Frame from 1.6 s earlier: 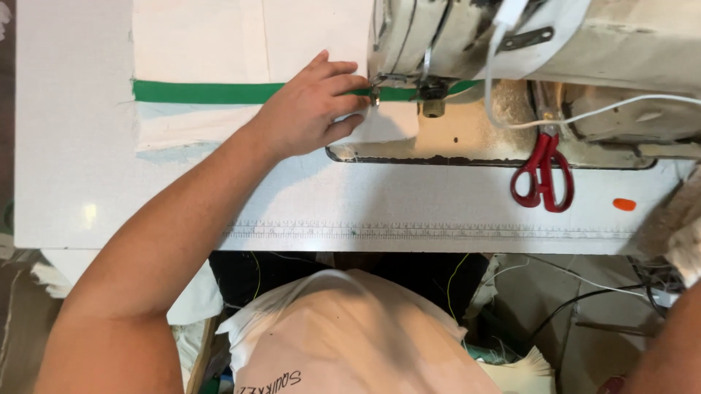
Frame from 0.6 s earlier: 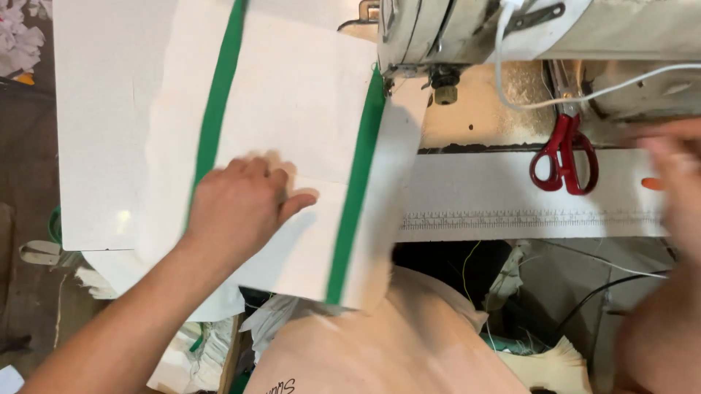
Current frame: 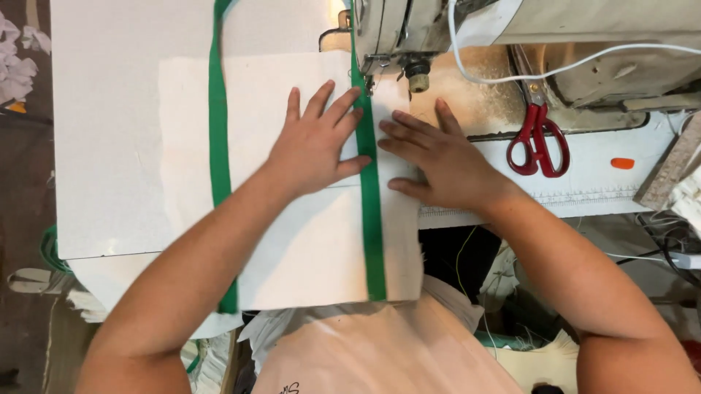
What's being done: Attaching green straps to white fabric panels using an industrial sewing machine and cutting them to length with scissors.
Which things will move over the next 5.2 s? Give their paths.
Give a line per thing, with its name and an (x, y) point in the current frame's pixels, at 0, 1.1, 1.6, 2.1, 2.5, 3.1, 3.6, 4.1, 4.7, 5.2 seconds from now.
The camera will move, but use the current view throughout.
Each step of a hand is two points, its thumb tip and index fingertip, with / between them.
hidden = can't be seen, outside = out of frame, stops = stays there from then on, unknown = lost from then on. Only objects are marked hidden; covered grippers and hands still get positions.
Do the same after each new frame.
white fabric panel with green straps: (294, 181) (284, 157) (297, 153) (299, 153) (302, 156) (291, 156) (281, 149) (281, 149) (283, 143) (283, 130)
red-handled scissors: (536, 118) (536, 118) (549, 115) (465, 91) (442, 74) (535, 91) stops
left hand: (369, 159)/(359, 111) (359, 122)/(352, 88) (329, 43)/(344, 50) (339, 27)/(342, 37) (343, 24)/(346, 35) (362, 117)/(352, 50) (375, 208)/(368, 148) (372, 213)/(372, 161) (366, 202)/(362, 151) (365, 204)/(360, 150)
right hand: (389, 184)/(380, 140) (560, 137)/(564, 127) (545, 135)/(550, 148) (451, 121)/(502, 106) (448, 102)/(509, 95) (521, 120)/(546, 111) (392, 201)/(390, 168) (392, 181)/(385, 150) (371, 207)/(368, 162) (395, 145)/(417, 102)

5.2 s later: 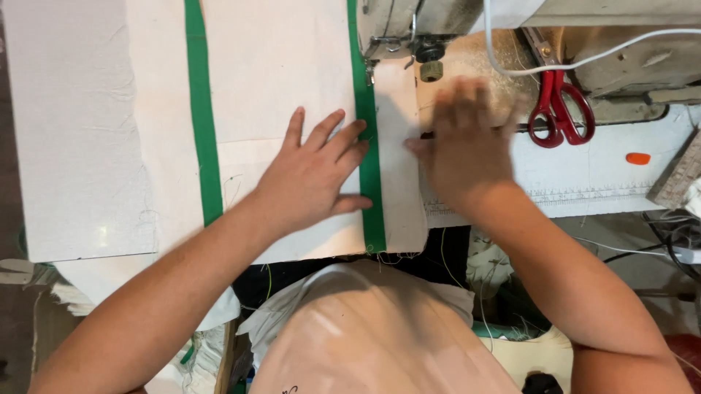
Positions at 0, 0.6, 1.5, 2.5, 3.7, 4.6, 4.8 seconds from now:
white fabric panel with green straps: (279, 123) (278, 117) (277, 113) (281, 112) (278, 114) (279, 105) (282, 105)
red-handled scissors: (552, 82) (552, 82) (552, 82) (432, 289) (532, 171) (525, 127) (525, 127)
left hand: (368, 203)/(363, 145) (375, 209)/(371, 142) (380, 208)/(374, 133) (351, 176)/(366, 183) (382, 218)/(380, 134) (363, 151)/(362, 111) (374, 183)/(364, 125)
right hand: (401, 140)/(426, 93) (385, 173)/(384, 126) (394, 162)/(393, 156) (434, 312)/(443, 334) (503, 194)/(530, 215) (393, 159)/(394, 130) (376, 192)/(376, 150)

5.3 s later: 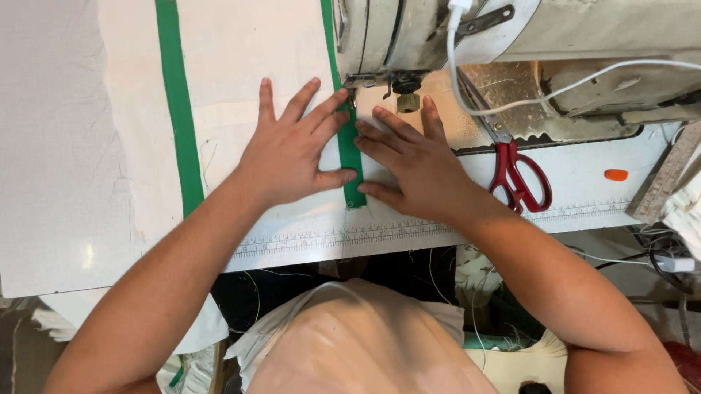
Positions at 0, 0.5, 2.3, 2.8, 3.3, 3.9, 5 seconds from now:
white fabric panel with green straps: (261, 98) (257, 100) (241, 26) outside (114, 136) (123, 225) (118, 218)
red-handled scissors: (506, 151) (506, 151) (506, 151) (506, 151) (506, 151) (449, 224) (367, 287)
left hand: (356, 176)/(346, 114) (356, 185)/(343, 136) (349, 81)/(347, 12) (333, 62)/outside (222, 104)/(151, 61) (234, 183)/(174, 150) (246, 230)/(198, 163)
right hand: (358, 189)/(356, 142) (375, 206)/(364, 184) unknown

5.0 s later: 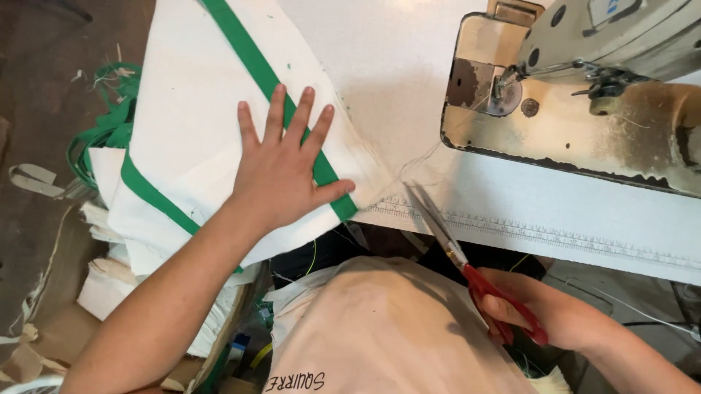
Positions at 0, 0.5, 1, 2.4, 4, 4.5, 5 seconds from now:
white fabric panel with green straps: (246, 137) (239, 132) (268, 119) hidden hidden hidden hidden
red-handled scissors: (469, 271) (500, 222) (623, 150) (669, 165) stops
plain white fabric panel: (137, 235) (137, 235) (137, 235) (137, 235) (173, 206) (176, 220) outside
left hand: (356, 185)/(330, 107) (350, 153)/(323, 80) (328, 71)/(286, 8) (59, 357)/(18, 376) (254, 211)/(235, 206) (204, 248)/(201, 242) outside
right hand: (487, 296)/(488, 317) (505, 248)/(502, 262) (599, 160)/(615, 165) (531, 110)/(533, 107) unknown

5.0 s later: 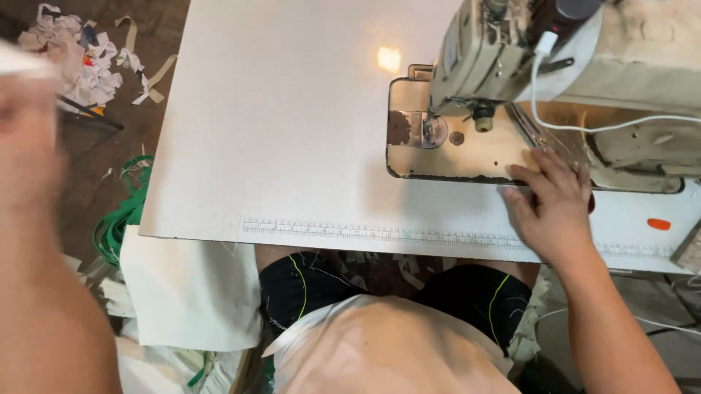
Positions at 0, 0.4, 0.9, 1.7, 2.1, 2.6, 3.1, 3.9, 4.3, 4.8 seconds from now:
plain white fabric panel: (27, 66) (313, 148) (280, 190) (325, 197) (382, 242) (410, 241) (412, 231) (430, 245) (450, 240) (464, 256)
orange tailor's chalk: (658, 224) (658, 224) (658, 224) (658, 224) (658, 224) (658, 224) (658, 224) (658, 224) (657, 223) (512, 248)
left hand: (104, 82)/(102, 91) (303, 233)/(308, 223) (267, 246)/(266, 242) (384, 177)/(373, 171) (426, 189)/(411, 191) (385, 168)/(374, 171) (332, 148)/(328, 145) (450, 195)/(448, 196) (439, 197)/(439, 198) (463, 222)/(462, 224)
right hand: (506, 193)/(510, 173) (441, 265)/(447, 214) (416, 256)/(424, 240) (407, 229)/(435, 176) (442, 231)/(436, 217) (485, 225)/(497, 205) (492, 216)/(497, 206) (538, 196)/(555, 174) (658, 219)/(657, 201) (523, 248)/(528, 237)

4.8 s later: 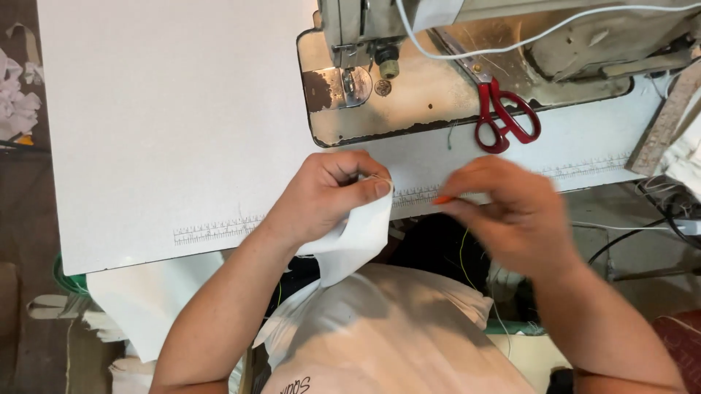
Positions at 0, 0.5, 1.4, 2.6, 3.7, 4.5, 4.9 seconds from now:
plain white fabric panel: (350, 241) (358, 256) (297, 368) (328, 351) (328, 174) (322, 175) (340, 177)
orange tailor's chalk: (442, 200) (417, 183) (624, 112) stops
left hand: (386, 185)/(387, 187) (399, 220)/(403, 219) outside (231, 373)/(231, 358) (287, 148)/(250, 107) (202, 106)/(199, 107) (227, 111)/(199, 78)
right hand: (453, 198)/(454, 187) (436, 180)/(435, 170) (323, 262)/(297, 257) (455, 307)/(439, 303) (382, 142)/(387, 95) (373, 131)/(381, 85) (402, 143)/(412, 89)

